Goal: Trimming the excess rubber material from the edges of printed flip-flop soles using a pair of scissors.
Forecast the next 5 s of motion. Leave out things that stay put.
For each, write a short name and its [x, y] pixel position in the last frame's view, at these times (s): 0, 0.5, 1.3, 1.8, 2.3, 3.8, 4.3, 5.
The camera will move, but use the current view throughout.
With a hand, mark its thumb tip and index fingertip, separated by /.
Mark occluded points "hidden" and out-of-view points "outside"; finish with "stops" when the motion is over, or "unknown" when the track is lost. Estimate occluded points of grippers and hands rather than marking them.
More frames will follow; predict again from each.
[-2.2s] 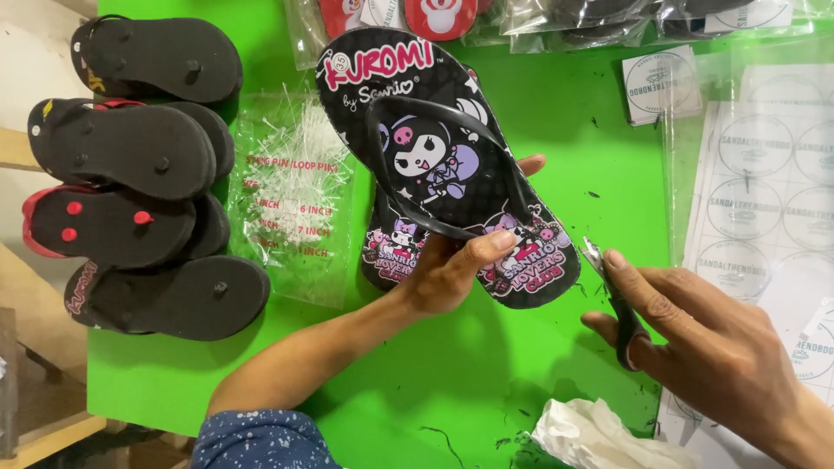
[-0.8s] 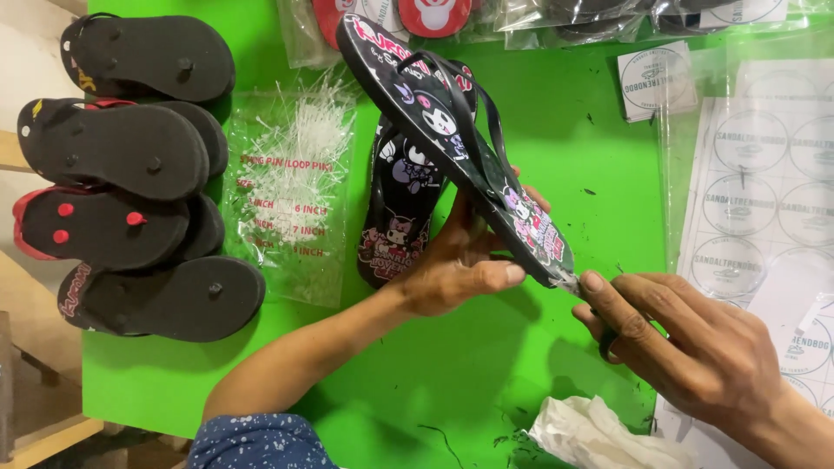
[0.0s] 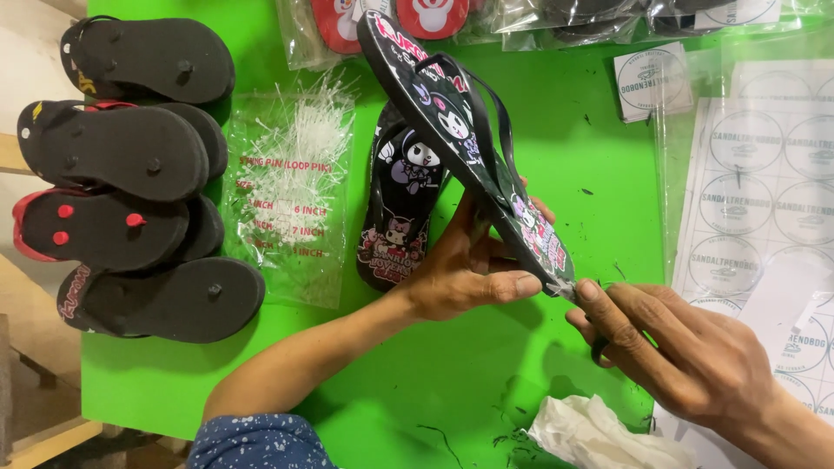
black Kuromi printed flip-flop: [465, 154] [472, 150] [489, 142] [671, 207] [562, 184] [494, 192] [502, 196] [510, 198]
black-handled scissors: [590, 313] [590, 316] [599, 309] [678, 270] [748, 237] [611, 304] [613, 300] [607, 311]
left hand: [528, 284]/[521, 187] [531, 290]/[525, 190] [531, 298]/[527, 199] [487, 258]/[557, 226] [503, 263]/[491, 178] [499, 225]/[478, 177] [507, 234]/[490, 188] [509, 233]/[498, 194]
right hand: [578, 320]/[585, 286] [574, 332]/[580, 291] [586, 333]/[590, 279] [746, 237]/[792, 197] [764, 207]/[743, 237] [599, 314]/[602, 263] [603, 312]/[602, 261] [612, 354]/[601, 275]

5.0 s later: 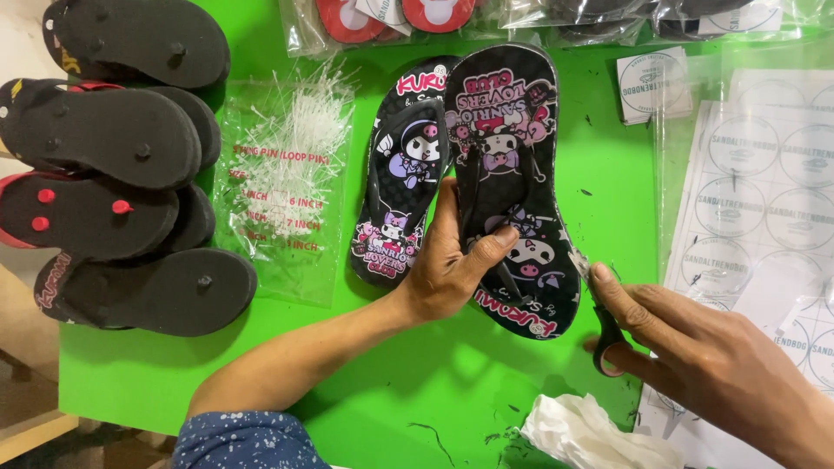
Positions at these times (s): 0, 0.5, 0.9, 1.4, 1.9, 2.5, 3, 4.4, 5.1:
black Kuromi printed flip-flop: [511, 195] [517, 204] [520, 207] [527, 212] [527, 212] [529, 212] [534, 212] stops
left hand: [509, 230]/[499, 191] [514, 240]/[509, 197] [518, 241]/[519, 191] [523, 247]/[526, 195] [523, 246]/[526, 194] [527, 249]/[528, 197] [529, 251]/[528, 195] [531, 254]/[530, 202] [532, 254]/[528, 204]

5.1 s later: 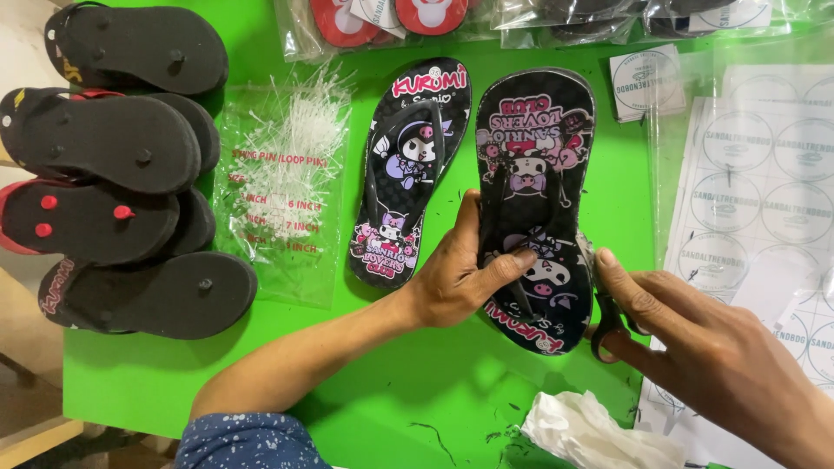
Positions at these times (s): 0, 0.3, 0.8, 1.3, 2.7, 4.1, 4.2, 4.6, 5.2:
black Kuromi printed flip-flop: [532, 212] [538, 221] [536, 233] [533, 252] [502, 262] [508, 263] [509, 261] [537, 167] [449, 153]
black-handled scissors: [605, 298] [629, 276] [606, 284] [628, 278] [605, 299] [600, 299] [602, 298] [613, 321] [607, 291]
left hand: [527, 251]/[523, 202] [515, 244]/[509, 183] [515, 243]/[510, 205] [506, 251]/[522, 206] [510, 235]/[529, 230] [513, 235]/[531, 232] [514, 233]/[532, 228] [514, 168]/[516, 147] [477, 192]/[439, 134]
right hand: [611, 340]/[600, 262] [628, 313]/[624, 246] [605, 317]/[605, 264] [658, 286]/[613, 280] [650, 313]/[594, 293] [647, 313]/[590, 300] [652, 307]/[595, 299] [612, 362]/[612, 291] [588, 342]/[614, 268]

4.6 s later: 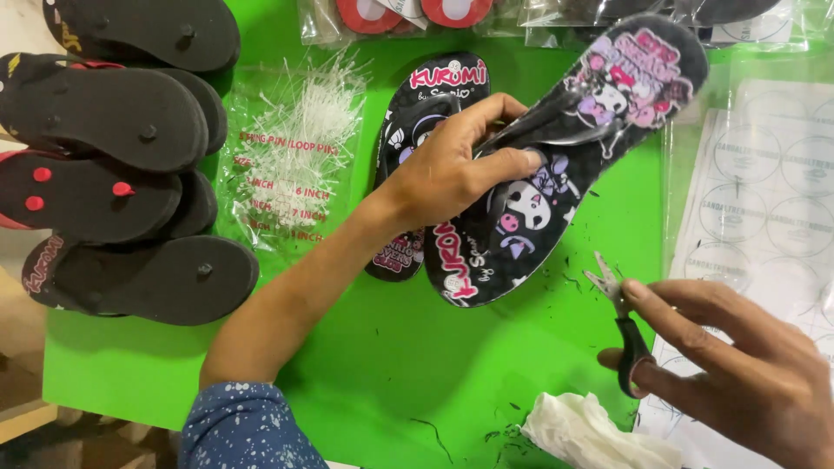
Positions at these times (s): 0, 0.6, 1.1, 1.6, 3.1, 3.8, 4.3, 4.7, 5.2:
black Kuromi printed flip-flop: [558, 163] [471, 145] [521, 214] [445, 179] [447, 195] [451, 186] [457, 184] stops
black-handled scissors: [624, 320] [615, 291] [602, 300] [611, 292] [627, 310] [626, 296] [622, 303] stops
left hand: [536, 163]/[536, 143] [498, 184]/[459, 125] [544, 319]/[581, 224] [473, 236]/[479, 252] [499, 265]/[511, 260] [505, 265]/[518, 248] [512, 257]/[517, 245] [512, 258]/[515, 249] [509, 262]/[513, 262]
right hand: [619, 360]/[626, 290] [592, 341]/[624, 269] [595, 339]/[609, 278] [590, 338]/[619, 270] [610, 353]/[631, 286] [620, 336]/[628, 278] [616, 342]/[626, 276] [614, 346]/[623, 280] [620, 349]/[623, 286]

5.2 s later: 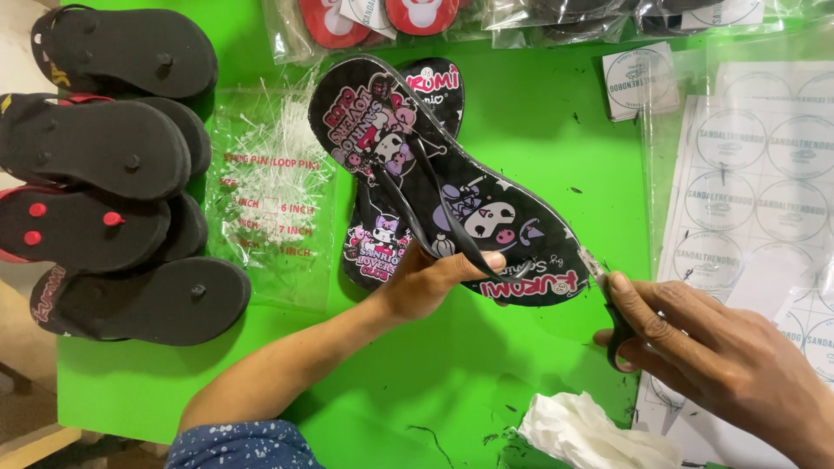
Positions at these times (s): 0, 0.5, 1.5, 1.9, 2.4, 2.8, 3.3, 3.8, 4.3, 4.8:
black Kuromi printed flip-flop: [442, 190] [445, 191] [453, 195] [453, 194] [457, 196] [460, 197] [464, 200] [466, 201] [471, 204] [475, 208]
black-handled scissors: [612, 306] [612, 306] [612, 312] [613, 314] [613, 317] [613, 321] stops
left hand: [497, 265]/[502, 264] [501, 267]/[503, 263] [510, 277]/[519, 270] [510, 279]/[520, 270] [511, 282]/[525, 272] [511, 284]/[526, 262] [511, 288]/[531, 266] [512, 291]/[532, 264] [515, 296]/[536, 269] [517, 301]/[537, 279]
right hand: [614, 347]/[610, 284] [611, 348]/[610, 283] [605, 355]/[611, 286] [607, 351]/[612, 293] [608, 352]/[613, 290] [606, 360]/[612, 297] [606, 364]/[612, 297] [611, 365]/[612, 299] [607, 363]/[612, 298] [612, 369]/[611, 300]

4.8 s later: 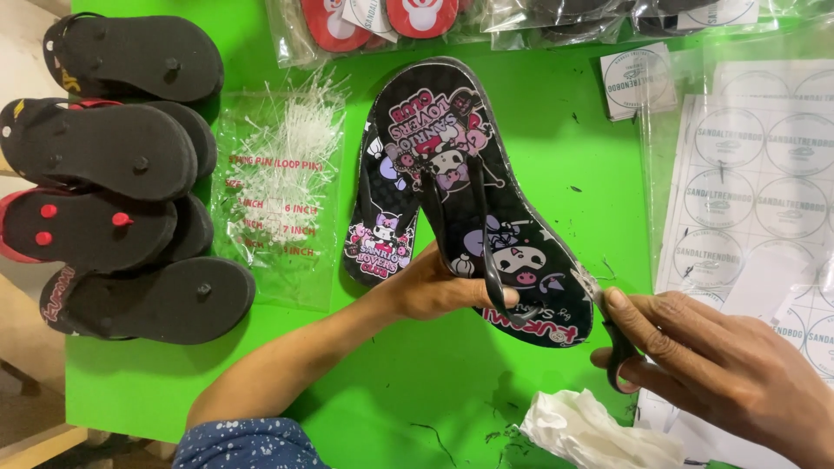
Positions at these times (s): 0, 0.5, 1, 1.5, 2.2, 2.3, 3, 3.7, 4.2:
black Kuromi printed flip-flop: [476, 207] [483, 212] [487, 215] [494, 221] [500, 228] [498, 228] [504, 236] [486, 202] [483, 199]
black-handled scissors: [611, 324] [611, 327] [612, 327] [612, 330] [612, 333] [612, 333] [612, 335] [622, 300] [617, 293]
left hand: [517, 299]/[538, 278] [519, 307]/[521, 297] [510, 305]/[524, 312] [517, 317]/[519, 316] [523, 323]/[531, 322] [523, 323]/[534, 320] [519, 328]/[543, 297] [510, 286]/[531, 270] [487, 279]/[512, 266]
right hand: [613, 367]/[611, 297] [610, 367]/[612, 301] [615, 366]/[612, 299] [614, 369]/[612, 303] [621, 374]/[612, 307] [625, 377]/[610, 307] [619, 378]/[610, 314] [612, 329]/[618, 279] [599, 342]/[619, 268]

